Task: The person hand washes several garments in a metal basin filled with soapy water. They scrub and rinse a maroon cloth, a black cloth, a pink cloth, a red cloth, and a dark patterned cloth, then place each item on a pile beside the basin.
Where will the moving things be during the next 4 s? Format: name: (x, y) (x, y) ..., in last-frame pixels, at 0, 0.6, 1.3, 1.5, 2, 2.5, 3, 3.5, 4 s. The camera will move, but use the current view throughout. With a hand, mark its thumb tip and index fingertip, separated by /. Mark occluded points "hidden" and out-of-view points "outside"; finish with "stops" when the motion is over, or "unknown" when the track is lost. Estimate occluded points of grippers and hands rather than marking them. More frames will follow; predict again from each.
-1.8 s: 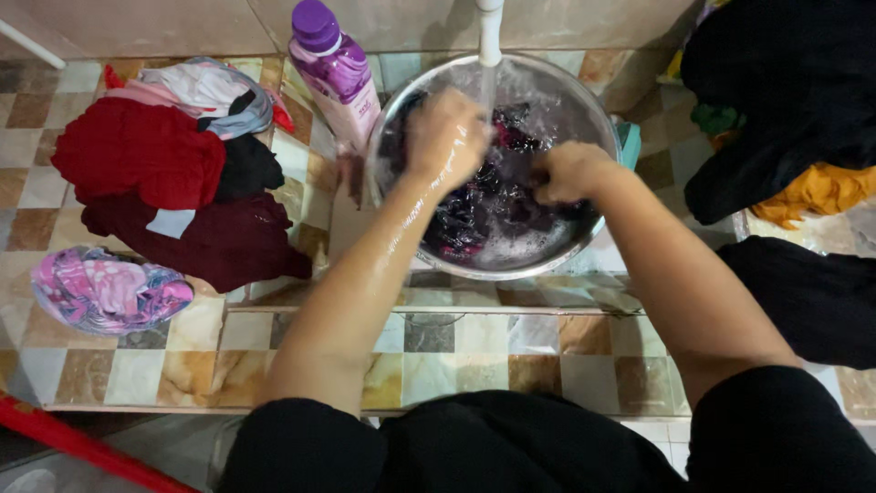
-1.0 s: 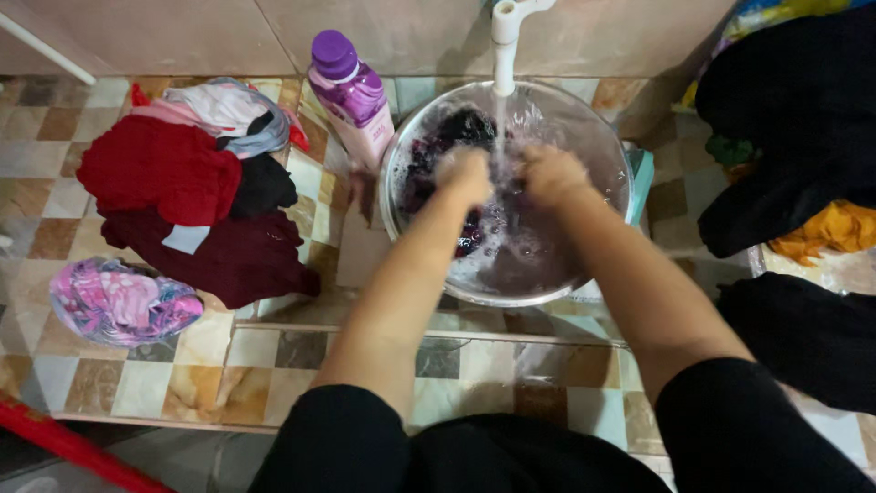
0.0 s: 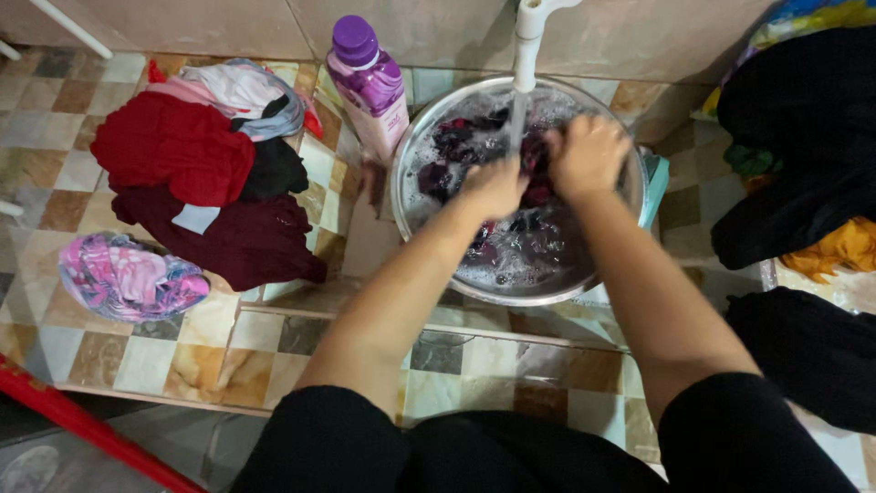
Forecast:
dark cloth with pink pattern: (493, 167) (502, 185) (515, 164) (549, 147) (513, 190) (486, 179) (482, 182) (502, 183) (493, 182)
left hand: (528, 178)/(513, 174) (517, 122)/(526, 138) (483, 209)/(477, 152) (495, 171)/(490, 144) (510, 199)/(488, 143) (468, 114)/(479, 123) (459, 129)/(436, 108) (481, 236)/(476, 200) (494, 105)/(477, 88)
right hand: (552, 135)/(576, 127) (516, 131)/(528, 132) (565, 116)/(569, 87) (685, 65)/(699, 43) (521, 162)/(536, 134) (512, 131)/(519, 135) (499, 166)/(531, 166) (516, 237)/(548, 218) (527, 198)/(550, 178)

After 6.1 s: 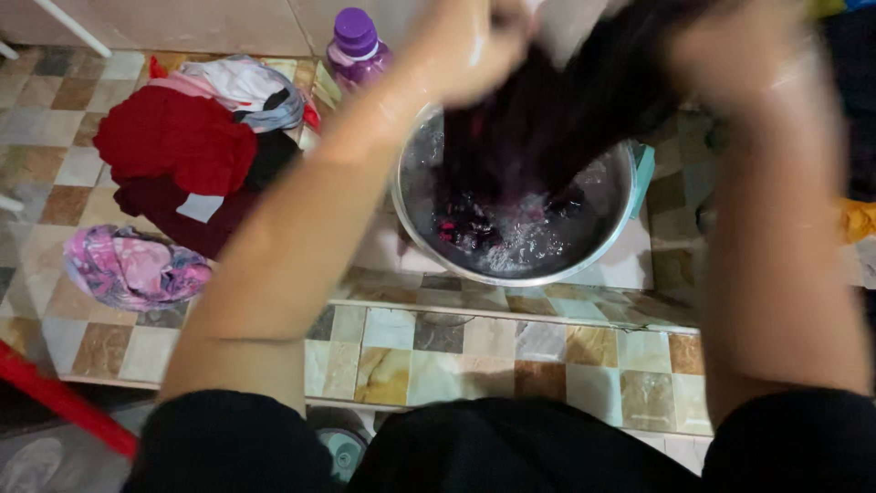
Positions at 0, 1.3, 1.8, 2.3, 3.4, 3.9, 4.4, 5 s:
dark cloth with pink pattern: (547, 116) (611, 68) (510, 166) (517, 144) (487, 99) (504, 111) (495, 107) (509, 106)
left hand: (513, 41)/(515, 49) (506, 138)/(489, 124) (534, 137)/(526, 89) (500, 117)/(498, 98) (509, 53)/(497, 48) (482, 79)/(484, 95) (472, 70)/(489, 71) (486, 67)/(516, 84)
right hand: (677, 50)/outside outside (500, 152)/(522, 92) (502, 109)/(552, 63) (473, 138)/(499, 100) (553, 99)/(539, 90) (541, 146)/(519, 137) (506, 148)/(533, 124)

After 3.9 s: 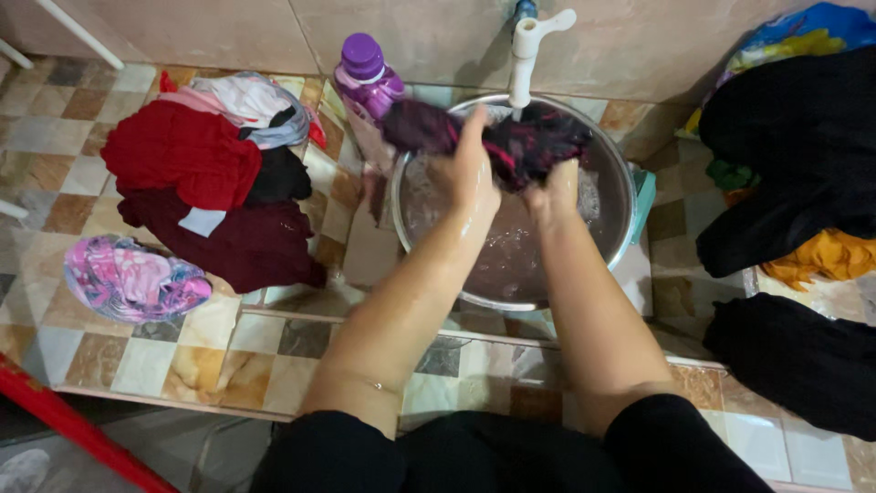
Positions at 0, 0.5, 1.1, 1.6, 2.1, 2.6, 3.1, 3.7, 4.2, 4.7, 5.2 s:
dark cloth with pink pattern: (500, 142) (490, 139) (502, 145) (510, 176) (233, 111) (238, 62) (260, 65) stops
black cloth: (794, 362) (794, 362) (794, 362) (794, 362) (763, 337) (753, 329) (604, 175) (499, 207) (508, 203) (513, 183) (502, 202)
left hand: (479, 110)/(481, 124) (470, 101)/(487, 101) (484, 101)/(512, 117) (514, 197)/(507, 165) (114, 24)/(170, 30) (300, 93)/(248, 68) (548, 210)/(546, 161) (476, 223)/(489, 166) (474, 236)/(469, 186) (451, 151)/(454, 116) (520, 196)/(482, 180)
right hand: (549, 129)/(535, 120) (536, 176)/(515, 165) (500, 180)/(527, 160) (454, 279)/(438, 277) (599, 232)/(600, 216) (732, 354)/(774, 296) (670, 150)/(673, 128) (519, 224)/(518, 190) (539, 181)/(535, 169) unknown

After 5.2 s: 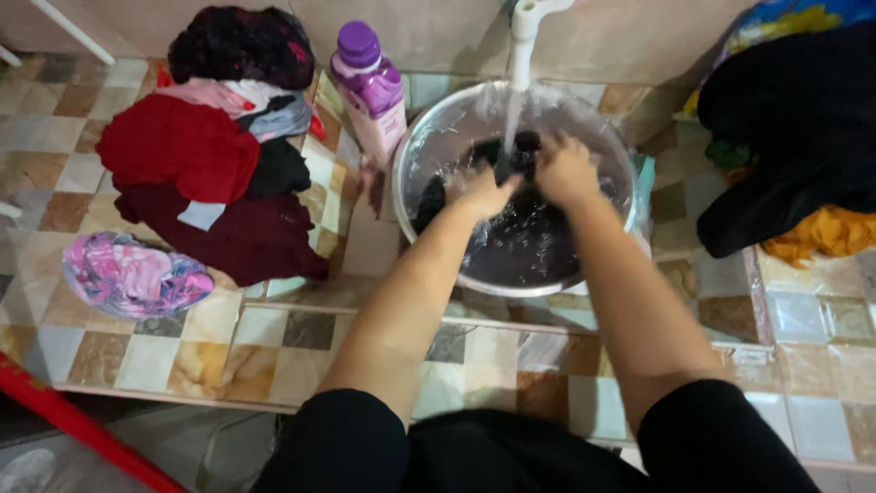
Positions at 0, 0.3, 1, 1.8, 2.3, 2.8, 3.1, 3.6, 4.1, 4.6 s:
black cloth: (504, 185) (499, 196) (500, 201) (518, 201) (506, 202) (518, 190) (501, 185) (518, 200) (525, 186) (515, 187)
left hand: (520, 180)/(480, 166) (494, 166)/(474, 173) (508, 160)/(480, 141) (513, 129)/(521, 137) (481, 170)/(465, 170) (510, 139)/(491, 150) (464, 154)/(449, 134) (499, 122)/(512, 134) (503, 139)/(495, 144) (488, 107)/(498, 122)
right hand: (540, 155)/(540, 135) (540, 173)/(547, 167) (521, 140)/(534, 134) (493, 146)/(496, 151) (521, 154)/(532, 147) (535, 107)/(543, 116) (533, 182)/(542, 153) (522, 107)/(514, 123) (539, 113)/(549, 121) (500, 137)/(514, 120)

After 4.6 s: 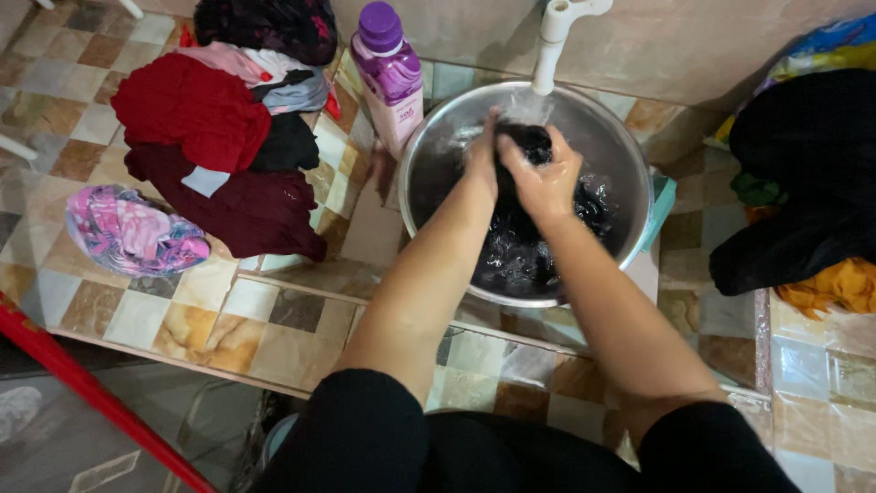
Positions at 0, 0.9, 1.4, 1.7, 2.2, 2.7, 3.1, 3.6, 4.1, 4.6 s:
black cloth: (520, 199) (512, 186) (516, 175) (508, 176) (518, 204) (510, 213) (519, 195) (518, 207) (511, 179) (541, 168)
left hand: (506, 110)/(515, 127) (472, 144)/(480, 151) (481, 97)/(511, 113) (507, 154)/(478, 107) (514, 127)/(508, 151) (527, 172)/(501, 168) (498, 183)/(489, 178) (532, 132)/(535, 154) (526, 226)/(499, 205) (497, 115)/(500, 123)
right hand: (512, 143)/(530, 127) (564, 161)/(569, 141) (547, 153)/(567, 126) (532, 218)/(549, 189) (524, 132)/(527, 148) (542, 142)/(558, 149) (555, 185)/(572, 165) (523, 143)/(525, 142) (546, 167)/(557, 145) (593, 149)/(580, 125)

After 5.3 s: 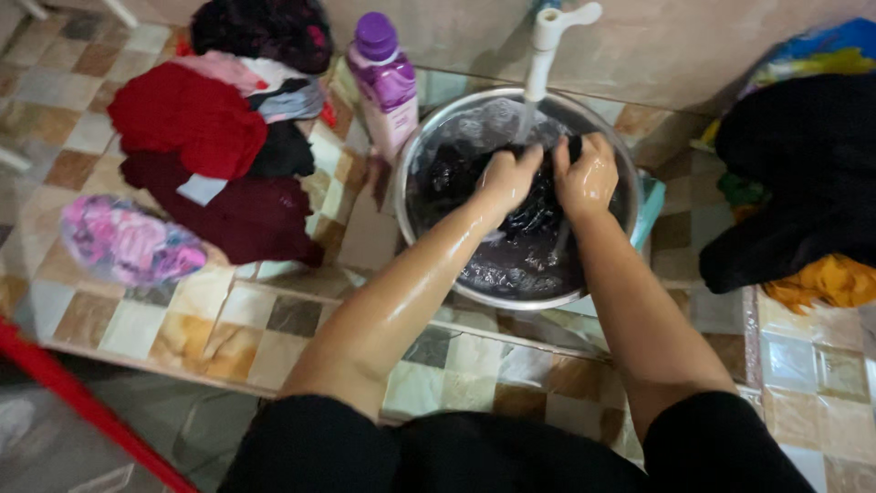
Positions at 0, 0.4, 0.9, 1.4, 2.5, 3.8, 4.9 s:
black cloth: (520, 194) (470, 176) (565, 157) (533, 214) (506, 171) (511, 196) (517, 196)
left hand: (535, 157)/(524, 169) (510, 201)/(512, 202) (508, 223)/(481, 198) (505, 133)/(501, 145) (493, 123)/(501, 123) (510, 115)/(504, 130) (500, 109)/(489, 113)
right hand: (551, 144)/(561, 141) (519, 213)/(516, 157) (654, 113)/(655, 71) (589, 189)/(583, 178) (534, 150)/(551, 131) (520, 140)/(540, 138) (538, 127)/(567, 118)

